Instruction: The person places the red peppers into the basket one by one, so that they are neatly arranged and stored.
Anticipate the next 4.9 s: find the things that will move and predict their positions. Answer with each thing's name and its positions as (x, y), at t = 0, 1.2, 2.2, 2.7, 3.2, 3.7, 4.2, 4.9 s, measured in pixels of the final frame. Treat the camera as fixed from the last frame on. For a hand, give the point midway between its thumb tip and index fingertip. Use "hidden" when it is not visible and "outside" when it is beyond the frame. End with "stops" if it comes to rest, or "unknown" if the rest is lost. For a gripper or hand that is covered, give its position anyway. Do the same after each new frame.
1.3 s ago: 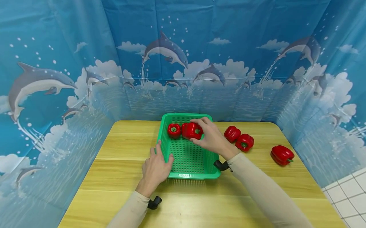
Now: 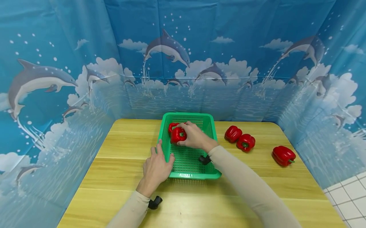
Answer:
right hand: (182, 135) (179, 139) (182, 138) (187, 137) (194, 133) (201, 129) (210, 126) (228, 126)

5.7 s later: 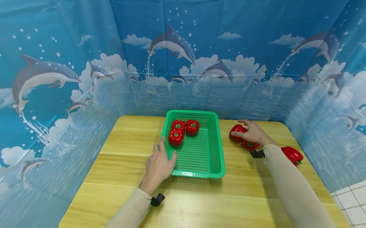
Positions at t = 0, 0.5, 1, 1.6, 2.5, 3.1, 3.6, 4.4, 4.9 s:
red bell pepper: (237, 133) (237, 133) (237, 132) (236, 129) (235, 125) (229, 123) (221, 124) (210, 129) (205, 131)
right hand: (241, 127) (241, 129) (240, 129) (240, 126) (238, 123) (233, 122) (225, 123) (211, 128) (205, 130)

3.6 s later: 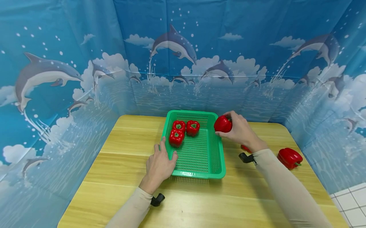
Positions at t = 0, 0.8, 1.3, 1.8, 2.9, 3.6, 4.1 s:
red bell pepper: (223, 125) (211, 128) (205, 130) (201, 132) (194, 136) (193, 139) (191, 140)
right hand: (226, 124) (212, 129) (206, 131) (203, 132) (198, 137) stops

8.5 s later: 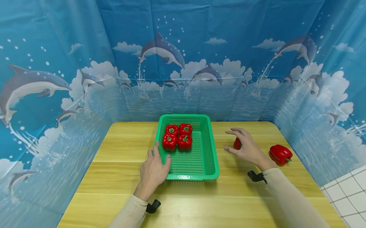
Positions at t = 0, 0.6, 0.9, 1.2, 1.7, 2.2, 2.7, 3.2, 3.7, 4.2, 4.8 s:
red bell pepper: (238, 144) (238, 144) (238, 144) (241, 143) (241, 143) (241, 144) (240, 143) (239, 142) (235, 141) (232, 139) (225, 138)
right hand: (231, 140) (239, 142) (240, 142) (241, 142) (242, 142) (244, 143) (243, 142) (241, 139) (237, 137) (233, 136) (225, 134)

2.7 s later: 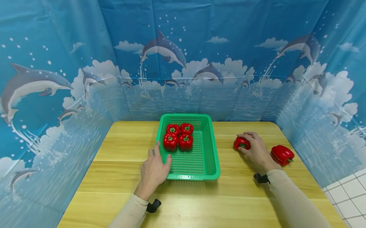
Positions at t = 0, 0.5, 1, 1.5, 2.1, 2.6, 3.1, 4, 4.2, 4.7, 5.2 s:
red bell pepper: (242, 144) (240, 142) (236, 140) (233, 139) (225, 137) (214, 137) (201, 139) (186, 146) (183, 150) (178, 162) (176, 162)
right hand: (244, 142) (243, 140) (239, 137) (235, 136) (226, 134) (215, 135) (203, 137) (188, 145) (186, 149) (185, 155) (184, 156)

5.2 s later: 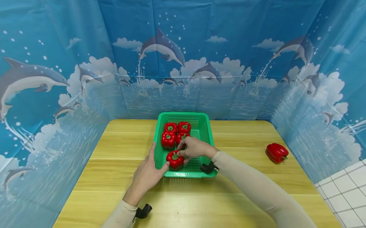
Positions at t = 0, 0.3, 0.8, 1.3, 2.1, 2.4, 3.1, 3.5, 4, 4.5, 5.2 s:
red bell pepper: (175, 160) (173, 160) (171, 159) (170, 157) stops
right hand: (183, 154) (181, 158) (180, 157) (178, 157) (179, 155) (181, 155) (188, 153) (194, 152) (198, 150) (203, 147) (210, 144)

